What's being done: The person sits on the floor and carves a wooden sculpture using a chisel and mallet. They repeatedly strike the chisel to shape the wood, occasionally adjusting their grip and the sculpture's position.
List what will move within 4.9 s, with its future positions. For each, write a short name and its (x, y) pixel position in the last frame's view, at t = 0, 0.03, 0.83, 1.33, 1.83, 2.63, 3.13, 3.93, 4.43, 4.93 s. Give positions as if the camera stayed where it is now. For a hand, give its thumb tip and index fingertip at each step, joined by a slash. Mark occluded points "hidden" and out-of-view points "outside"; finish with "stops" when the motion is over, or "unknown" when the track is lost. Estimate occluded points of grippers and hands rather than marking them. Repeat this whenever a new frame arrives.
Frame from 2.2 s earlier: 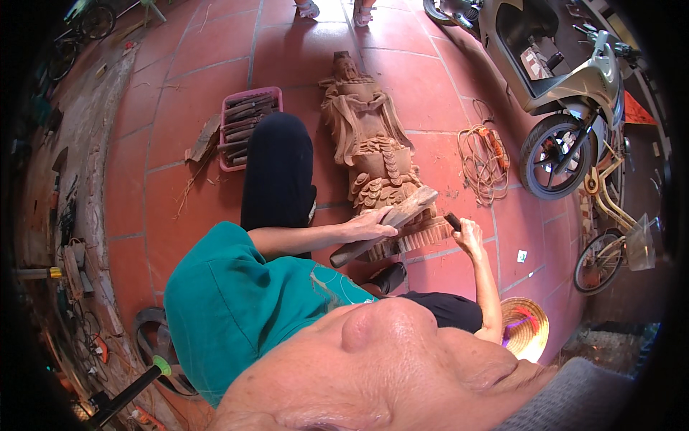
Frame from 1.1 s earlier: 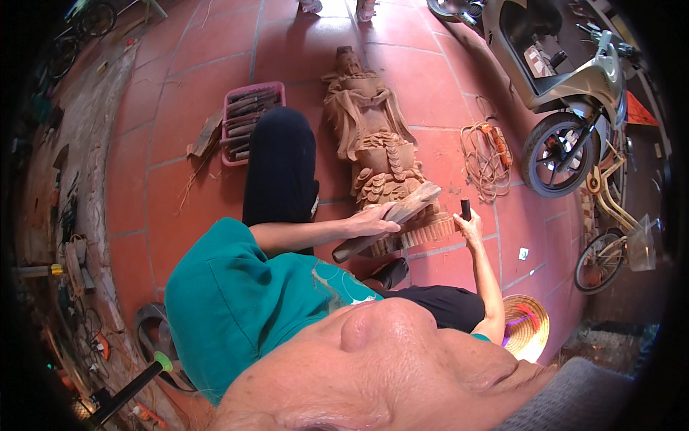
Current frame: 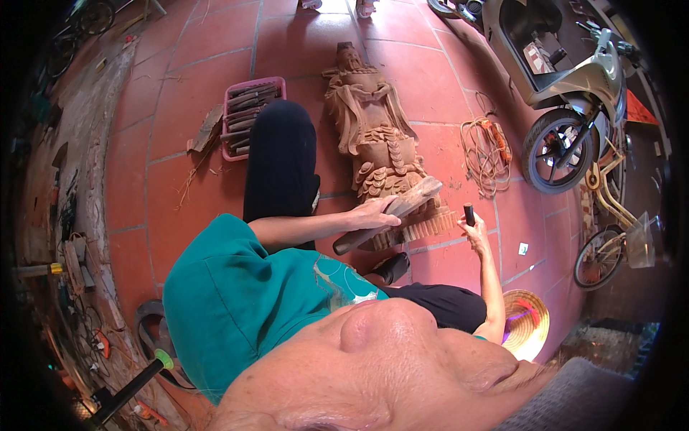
long wooden mallet: (391, 213) (391, 215) (387, 214) (386, 213) (393, 209) (414, 209) (402, 204) (416, 207) stops
dark-handled chisel: (469, 217) (469, 219) (476, 200) (473, 195) (465, 195) (462, 201) (472, 199) (469, 203) (462, 204) (469, 207)
left hand: (398, 222)/(398, 199) (398, 223)/(398, 200) (393, 225)/(389, 214) (390, 225)/(387, 219) (393, 222)/(388, 212) (411, 226)/(407, 211) (409, 216)/(400, 213) (412, 226)/(409, 209) (413, 228)/(409, 208) (416, 228)/(411, 214)
right hand: (458, 220)/(462, 218) (458, 222)/(462, 218) (477, 192)/(472, 194) (465, 195)/(466, 188) (456, 195)/(459, 188) (450, 203)/(456, 191) (461, 200)/(471, 194) (458, 206)/(464, 197) (451, 208)/(458, 195) (458, 209)/(467, 204)

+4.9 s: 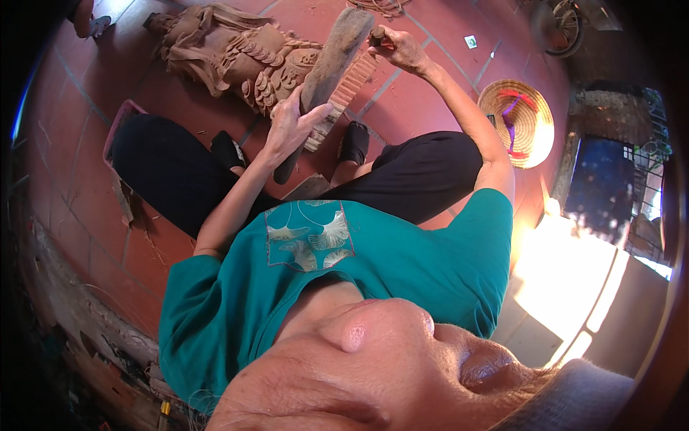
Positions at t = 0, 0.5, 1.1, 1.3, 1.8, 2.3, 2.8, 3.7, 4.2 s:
long wooden mallet: (319, 89) (325, 96) (320, 91) (319, 89) (328, 94) (324, 97) (332, 91) (331, 91) (301, 84)
dark-handled chisel: (377, 40) (380, 39) (383, 38) (383, 40) (386, 43) (389, 46) (393, 49) (389, 52) (391, 33)
left hand: (331, 105)/(318, 94) (332, 112)/(316, 89) (330, 108)/(313, 89) (330, 107)/(315, 87) (336, 112)/(318, 89) (332, 112)/(314, 91) (341, 112)/(322, 90) (337, 111)/(320, 84) (317, 93)/(310, 91)
right hand: (367, 50)/(372, 39) (365, 55)/(368, 46) (370, 48)/(371, 35) (373, 50)/(375, 37) (369, 56)/(366, 42) (370, 55)/(372, 43) (373, 53)/(378, 43) (369, 55)/(371, 47) (381, 44)/(389, 28)

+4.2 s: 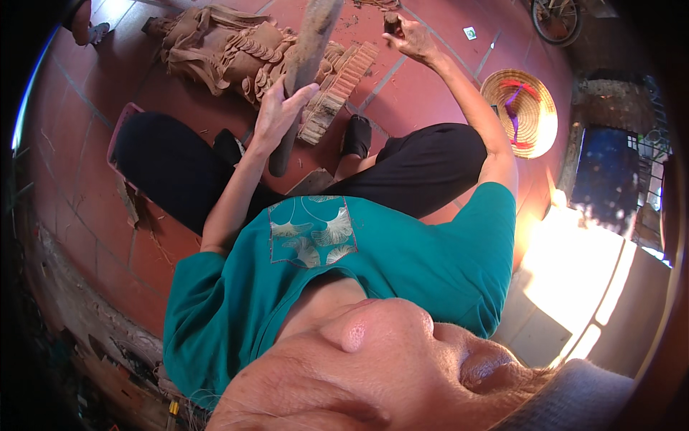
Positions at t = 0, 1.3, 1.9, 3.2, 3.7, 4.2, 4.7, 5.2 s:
long wooden mallet: (301, 78) (270, 66) (271, 65) (247, 66) (270, 43) (289, 35) stops
dark-handled chisel: (391, 26) hidden hidden (534, 163) (417, 55) (391, 46) (374, 43) (372, 43)
left hand: (318, 86)/(311, 85) (288, 77)/(280, 82) (286, 76)/(280, 77) (273, 61)/(266, 52) (317, 28)/(308, 18) (323, 39)/(318, 23) (322, 44)/(308, 16) (338, 32)/outside
right hand: (381, 37)/(388, 22) (341, 189)/(346, 192) (329, 185)/(332, 191) (538, 149)/(530, 149) (416, 40)/(421, 43) (385, 40)/(400, 35) (371, 34)/(379, 28) (364, 32)/(375, 32)

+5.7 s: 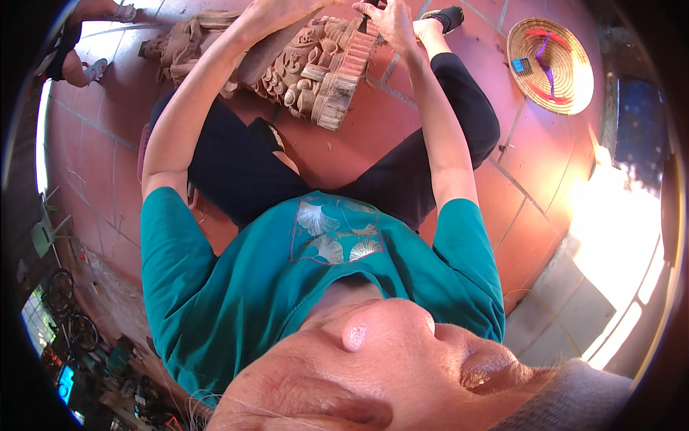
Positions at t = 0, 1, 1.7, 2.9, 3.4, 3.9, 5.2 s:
long wooden mallet: (282, 29) (277, 34) (283, 35) (287, 35) (289, 33) (290, 37) (276, 45)
dark-handled chisel: (368, 13) (365, 8) (370, 10) (375, 10) (373, 9) (395, 9) (398, 12)
left hand: outside (336, 3)/outside outside (355, 3)/outside (352, 6)/outside (352, 17)/outside (333, 22)/outside
right hand: (353, 3)/(374, 4) outside (364, 2)/(379, 7) (370, 2)/(383, 6) (362, 5)/(378, 5) (384, 6)/(391, 5) (386, 11)/(396, 7)

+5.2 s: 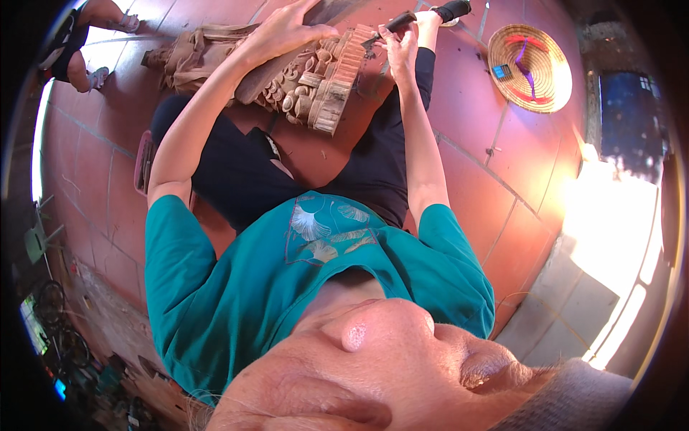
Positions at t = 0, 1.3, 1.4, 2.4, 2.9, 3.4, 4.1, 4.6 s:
long wooden mallet: (286, 47) (314, 64) (319, 63) (310, 64) (322, 69) (323, 68) (310, 59) (315, 60)
dark-handled chisel: (392, 27) (368, 34) (368, 34) (373, 32) (375, 32) (376, 38) (363, 26) (365, 29)
left hand: (336, 29)/outside (336, 75)/(315, 58) (337, 76)/(316, 60) (330, 69)/(307, 51) (339, 79)/(316, 62) (338, 81)/(315, 63) (335, 64)/(313, 41) (339, 70)/(316, 50)
right hand: (381, 26)/(389, 23) (360, 41)/(367, 27) (360, 42)/(367, 28) (363, 36)/(367, 27) (363, 37)/(368, 26) (364, 34)/(367, 26) (358, 34)/(360, 24) (354, 33)/(358, 24)

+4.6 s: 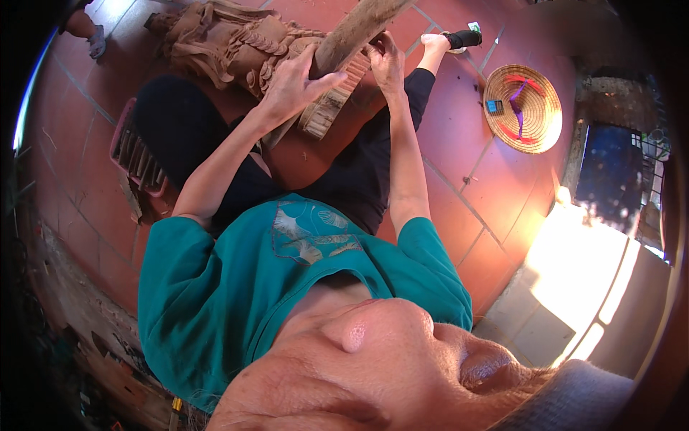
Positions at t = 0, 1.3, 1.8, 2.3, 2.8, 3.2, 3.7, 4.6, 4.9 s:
long wooden mallet: (323, 62) (332, 59) (326, 68) (338, 71) (340, 70) (322, 84) (326, 95) (326, 101) (326, 102)
dark-handled chisel: (376, 41) (382, 46) (388, 43) (393, 56) (395, 51) (388, 46) stops
left hand: (345, 79)/(325, 51) (351, 76)/(326, 56) (347, 78)/(320, 70) (355, 90)/(333, 69) (356, 86)/(337, 68) (342, 76)/(335, 81) (343, 86)/(340, 97) (344, 103)/(333, 104) (345, 103)/(334, 103)
right hand: (365, 42)/(371, 34) (370, 41)/(373, 32) (375, 43)/(385, 35) (380, 52)/(379, 40) (384, 46)/(389, 32) (377, 44)/(386, 36) (378, 43)/(384, 38) stops

